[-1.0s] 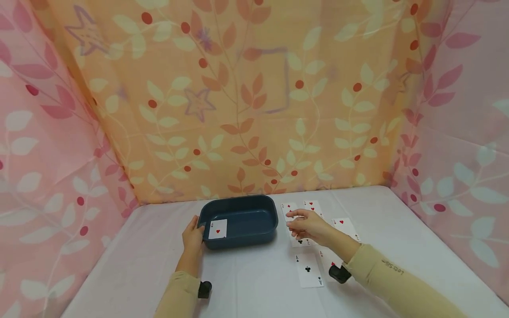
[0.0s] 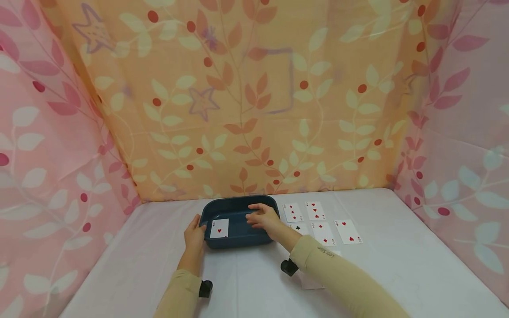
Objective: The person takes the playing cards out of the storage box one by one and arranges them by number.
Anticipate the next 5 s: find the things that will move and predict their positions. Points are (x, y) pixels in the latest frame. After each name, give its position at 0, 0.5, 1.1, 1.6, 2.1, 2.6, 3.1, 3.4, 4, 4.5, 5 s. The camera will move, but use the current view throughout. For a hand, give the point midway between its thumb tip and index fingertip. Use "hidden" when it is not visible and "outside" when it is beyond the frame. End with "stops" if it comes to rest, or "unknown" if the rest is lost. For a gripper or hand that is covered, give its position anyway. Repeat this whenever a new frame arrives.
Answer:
ace of hearts playing card: (220, 229) (220, 229) (220, 229) (217, 229) (217, 223) (226, 211) (249, 208) (256, 210) (267, 211) (278, 214) (289, 216)
right hand: (246, 213) (230, 217) (222, 230) (220, 230) (219, 221) (227, 207) (250, 203) (259, 204) (269, 205) (280, 208) (292, 209)

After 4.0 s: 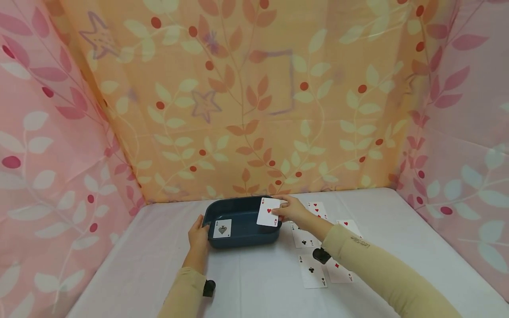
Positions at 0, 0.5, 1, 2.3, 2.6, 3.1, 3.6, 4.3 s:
ace of hearts playing card: (269, 211) (280, 214) (290, 215) (329, 232) (342, 240) (362, 257) (367, 261) (366, 262)
right hand: (271, 205) (282, 208) (293, 209) (330, 225) (341, 234) (360, 249) (366, 256) unknown

